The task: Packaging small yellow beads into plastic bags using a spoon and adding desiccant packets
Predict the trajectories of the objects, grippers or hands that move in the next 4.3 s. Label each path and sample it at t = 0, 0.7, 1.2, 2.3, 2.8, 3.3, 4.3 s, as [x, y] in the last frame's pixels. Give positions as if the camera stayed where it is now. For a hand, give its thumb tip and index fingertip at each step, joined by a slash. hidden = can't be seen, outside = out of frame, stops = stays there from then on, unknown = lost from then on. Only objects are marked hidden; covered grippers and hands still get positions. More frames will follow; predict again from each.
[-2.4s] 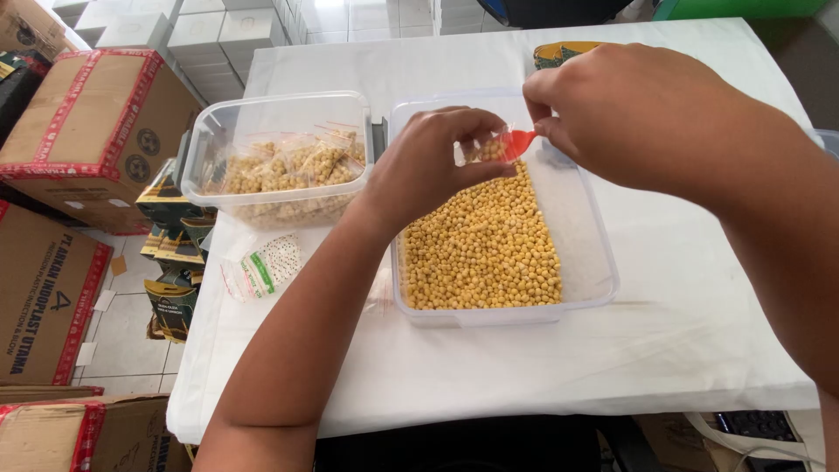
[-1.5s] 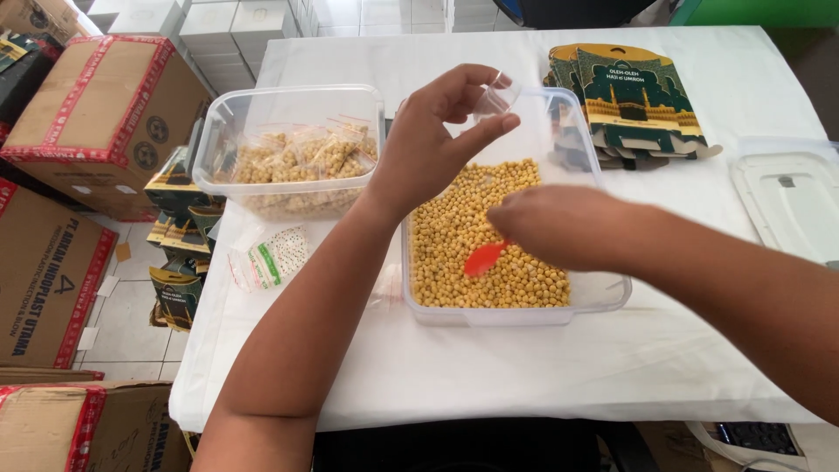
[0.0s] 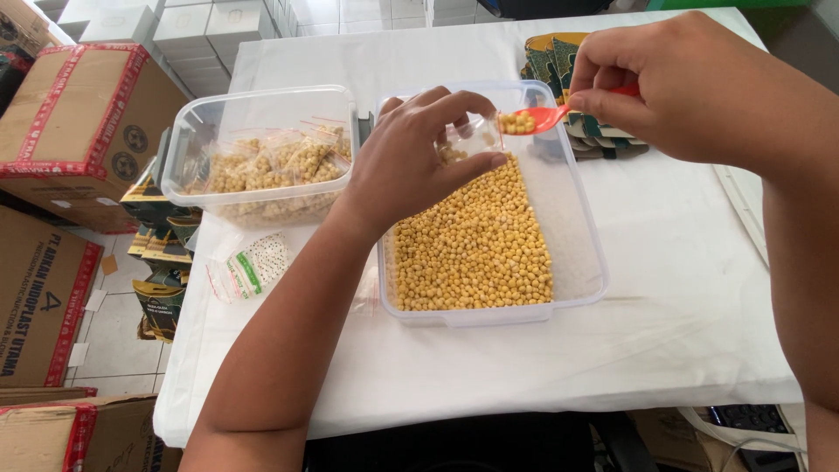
red plastic spoon: [561, 111] [571, 108] [513, 195] [590, 108] [571, 117] [517, 200] [581, 136]
small clear zip bag: [469, 139] [471, 140] [464, 112] [475, 141] [475, 146] [465, 119] [469, 139]
left hand: [510, 161]/[490, 120] [509, 162]/[489, 119] [484, 114]/[475, 93] [512, 161]/[492, 120] [512, 168]/[493, 130] [480, 111]/[478, 94] [506, 155]/[479, 122]
right hand: [577, 104]/[591, 109] [590, 98]/[610, 103] [529, 181]/[526, 199] [618, 98]/[613, 101] [598, 107]/[597, 118] [531, 184]/[532, 203] [606, 135]/[601, 132]

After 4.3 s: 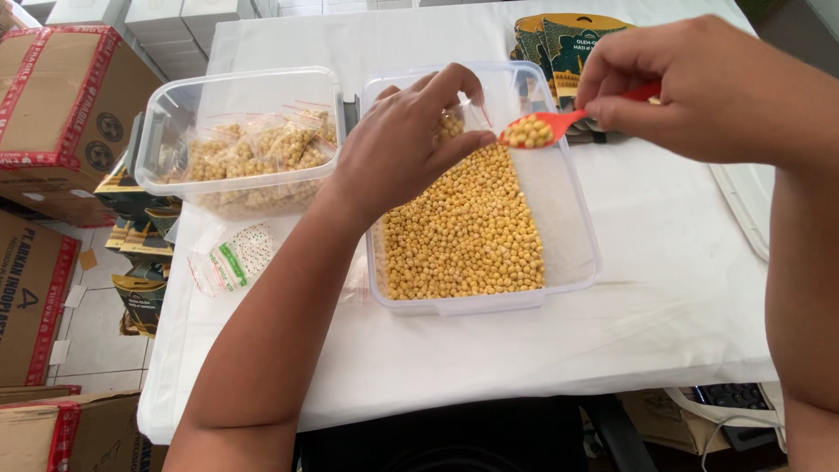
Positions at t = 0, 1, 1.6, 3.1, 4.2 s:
red plastic spoon: [574, 117] [572, 91] [557, 100] [459, 233] [459, 233]
left hand: [498, 137]/[469, 103] [496, 144]/[471, 114] [497, 149]/[474, 115] [490, 120]/[434, 90] [460, 78]/[447, 92]
right hand: [599, 116]/[594, 114] [594, 83]/[601, 96] [573, 96]/[587, 108] [464, 113]/[473, 116] [466, 81]/[475, 87]

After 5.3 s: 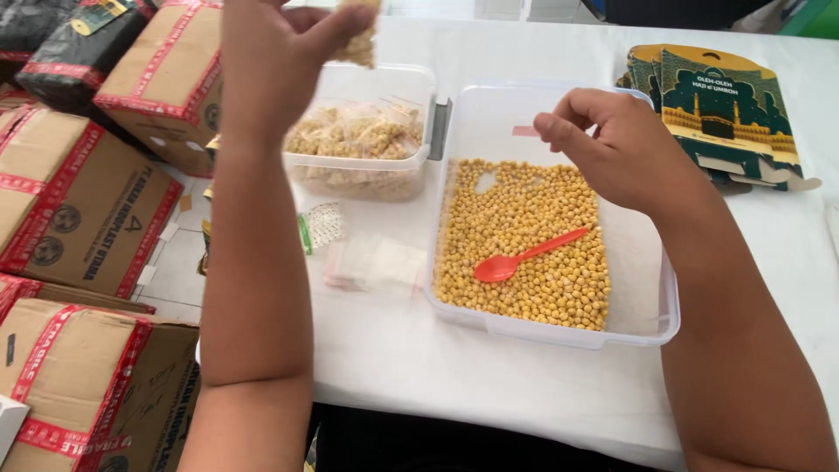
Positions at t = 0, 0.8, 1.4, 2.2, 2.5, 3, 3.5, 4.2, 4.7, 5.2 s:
small clear zip bag: [357, 33] [317, 120] [300, 111] stops
small clear zip bag: hidden hidden hidden [401, 168] [520, 91] [549, 96] [536, 81] [541, 88] [564, 118] [553, 123]
left hand: [378, 12]/outside [321, 111]/[329, 92] [369, 286]/[364, 288] [419, 158]/[403, 159] [544, 88]/[554, 85] [538, 90]/[552, 93] [533, 89]/[543, 82] [538, 80]/[550, 76] [582, 118]/[562, 131] [556, 112]/[539, 129]
right hand: [539, 116]/[552, 149] [534, 131]/[543, 158] [529, 137]/[539, 161] [538, 140]/[548, 135] [570, 106]/[588, 89] [565, 113]/[571, 112] [540, 138]/[565, 79] [568, 104]/[573, 116] [554, 112]/[569, 127] [555, 119]/[563, 133]

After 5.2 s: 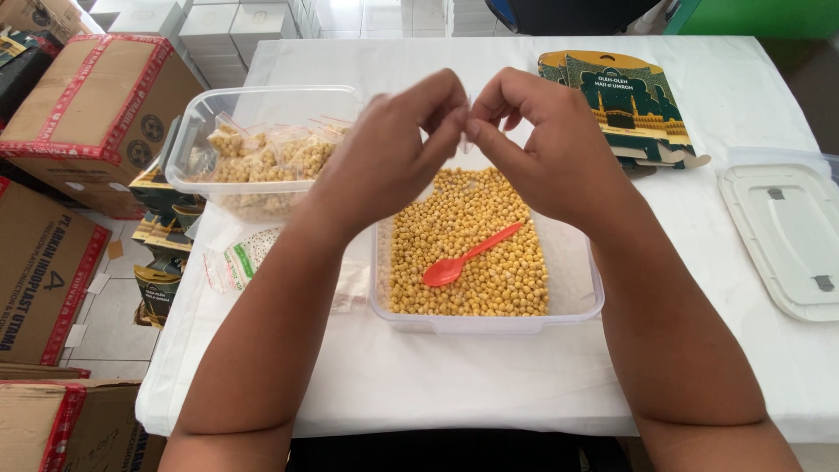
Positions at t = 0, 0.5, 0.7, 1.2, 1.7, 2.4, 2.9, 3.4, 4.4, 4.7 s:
red plastic spoon: [469, 256] [469, 256] [469, 256] [469, 256] [469, 256] [469, 256] [469, 256] [469, 256] [456, 274] [484, 230]
small clear zip bag: [465, 127] [478, 124] [490, 112] [487, 129] [476, 141] [483, 127] [479, 121] [472, 118] [467, 133] [465, 129]
left hand: [466, 117]/[453, 134] [475, 120]/[464, 129] [466, 146]/[484, 90] [499, 141]/[496, 109] [498, 152]/[491, 126] [497, 139]/[496, 108] [498, 146]/[493, 95] [493, 140]/[487, 105] [487, 149]/[480, 120] [483, 147]/[478, 117]
right hand: [468, 124]/[477, 136] [475, 129]/[481, 133] [493, 124]/[491, 126] [485, 127]/[508, 143] [479, 133]/[500, 143] [472, 123]/[510, 133] [475, 123]/[506, 142] [503, 182]/[508, 201] [463, 264]/[470, 276] [493, 219]/[506, 232]

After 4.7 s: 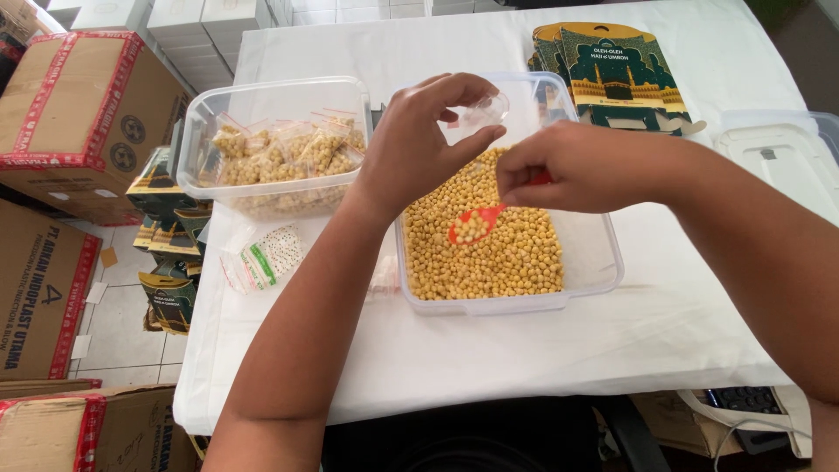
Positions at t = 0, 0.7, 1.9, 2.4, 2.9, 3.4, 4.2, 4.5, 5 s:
red plastic spoon: [499, 210] [581, 102] [549, 118] [595, 76] [485, 268] [531, 198] [578, 99] [564, 99] [579, 79]
small clear zip bag: [480, 113] [485, 130] [492, 135] [487, 118] [482, 91] [485, 103] [489, 133] stops
left hand: [499, 129]/[492, 100] [515, 145]/[504, 116] [519, 155]/[506, 122] [514, 137]/[493, 104] [492, 96]/[477, 71] [502, 114]/[483, 91] [514, 151]/[496, 117] [520, 152]/[505, 115] [513, 141]/[505, 114]
right hand: [509, 199]/[523, 210] [608, 95]/[611, 105] [579, 102]/[592, 111] [664, 77]/[660, 98] [499, 253]/[505, 267] [545, 186]/[554, 202] [604, 87]/[619, 100] [586, 82]/[611, 100] [597, 72]/[630, 82]

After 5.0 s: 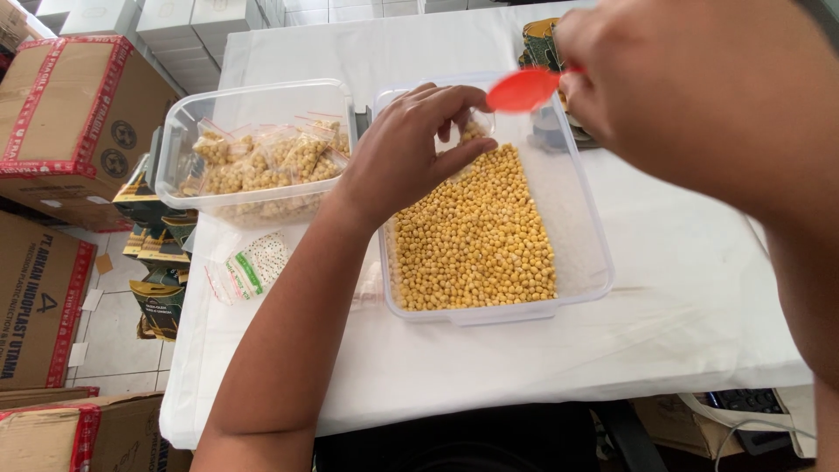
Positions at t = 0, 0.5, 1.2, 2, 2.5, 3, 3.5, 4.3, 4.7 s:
red plastic spoon: [561, 79] [498, 59] [520, 37] [462, 259] [547, 127] [555, 104] [560, 89] [550, 79] [486, 263]
small clear zip bag: [471, 130] [465, 118] [448, 92] [446, 106] [448, 121] [460, 141] [466, 130] [462, 135] [462, 106]
left hand: [494, 143]/[486, 116] [495, 133]/[484, 97] [477, 105]/[441, 99] [478, 115]/[467, 81] [479, 130]/[476, 99] [491, 152]/[477, 126] [486, 140]/[476, 121] [491, 147]/[470, 127] [479, 121]/[465, 105]
right hand: [578, 72]/[613, 81] [490, 112]/[512, 123] [543, 6]/[523, 35] [471, 248]/[481, 261] [571, 123]/[555, 127] [578, 100]/[576, 105] [582, 80]/[591, 93] [578, 59]/[607, 83] [494, 246]/[510, 257]

